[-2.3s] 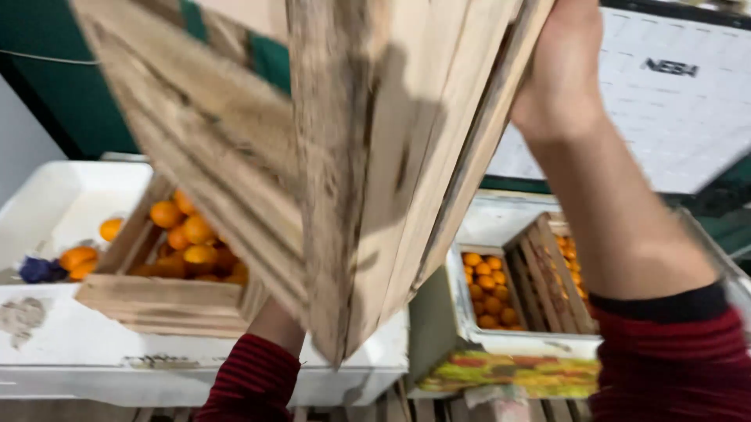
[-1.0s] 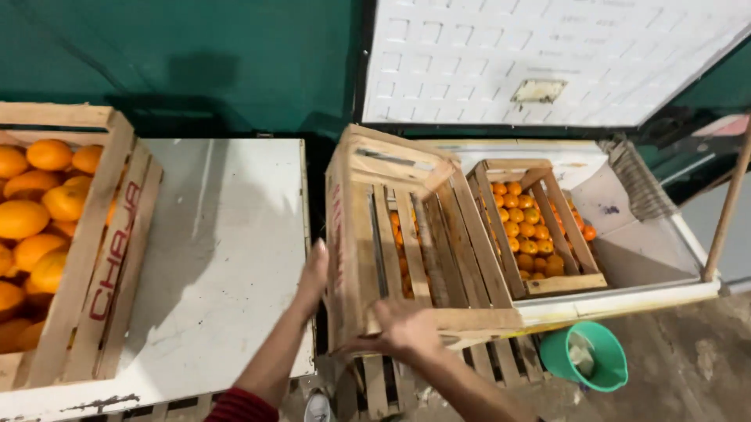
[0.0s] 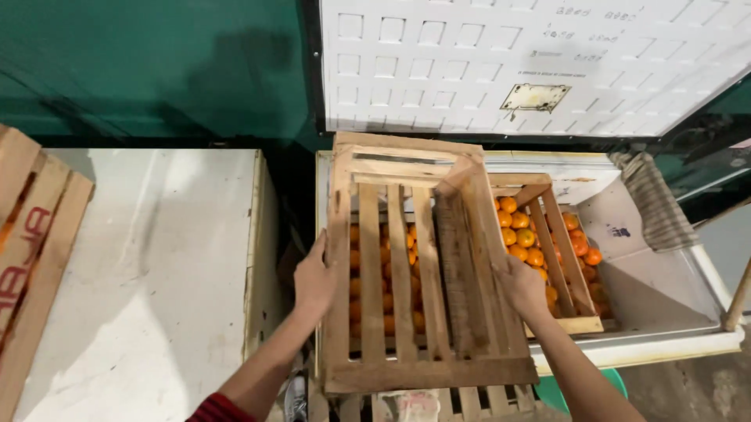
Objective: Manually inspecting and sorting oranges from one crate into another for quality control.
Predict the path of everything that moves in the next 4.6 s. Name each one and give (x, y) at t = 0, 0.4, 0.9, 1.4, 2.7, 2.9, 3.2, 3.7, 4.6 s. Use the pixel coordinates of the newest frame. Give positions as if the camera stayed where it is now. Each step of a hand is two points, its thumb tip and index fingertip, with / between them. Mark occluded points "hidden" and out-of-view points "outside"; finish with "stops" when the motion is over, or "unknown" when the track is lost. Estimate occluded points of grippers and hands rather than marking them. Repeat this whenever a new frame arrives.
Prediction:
empty wooden slatted crate: (420, 264) (426, 247) (423, 243) (413, 259) (405, 265) stops
left hand: (335, 256)/(320, 227) (350, 252)/(339, 221) (352, 251)/(340, 225) (352, 271)/(346, 244) (343, 271)/(343, 270) (349, 257)/(345, 267) (353, 264)/(344, 259) (332, 238)/(325, 207) outside
right hand: (493, 266)/(501, 264) (494, 246)/(500, 245) (484, 241)/(488, 238) (471, 260)/(475, 258) (460, 271)/(466, 266) (460, 273)/(467, 268) (459, 273)/(467, 266) (356, 240)/(366, 219) outside/(13, 284)

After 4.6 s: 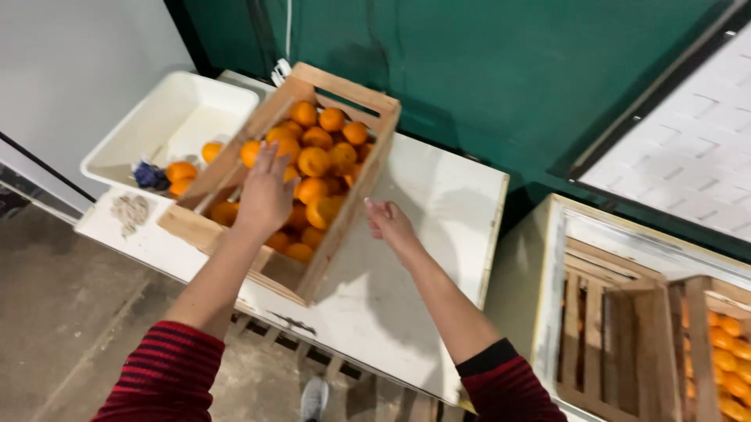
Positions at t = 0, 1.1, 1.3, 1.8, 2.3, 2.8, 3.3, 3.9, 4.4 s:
wooden crate heaped with oranges: (293, 182) (346, 217) (394, 227) (443, 242) (447, 229) stops
white plastic tub: (170, 138) (170, 138) (170, 138) (170, 138) (170, 138) (184, 130) (262, 156) (322, 189) (333, 198)
large orange: (286, 149) (339, 176) (393, 190) (443, 205) hidden hidden hidden hidden (442, 198)
left hand: (296, 184)/(289, 158) (292, 190)/(291, 180) (347, 207)/(343, 186) (397, 227)/(392, 198) (277, 176)/(256, 149) (217, 192)/(209, 175) (291, 219)/(291, 202) (361, 267)/(359, 255) (353, 272)/(356, 258)
right hand: (371, 204)/(370, 210) (405, 234)/(407, 228) (454, 254)/(454, 246) (504, 265)/(502, 261) (358, 149)/(357, 134) (249, 148)/(246, 138) (333, 173)/(329, 172) (372, 172)/(363, 167) (425, 225)/(435, 185)

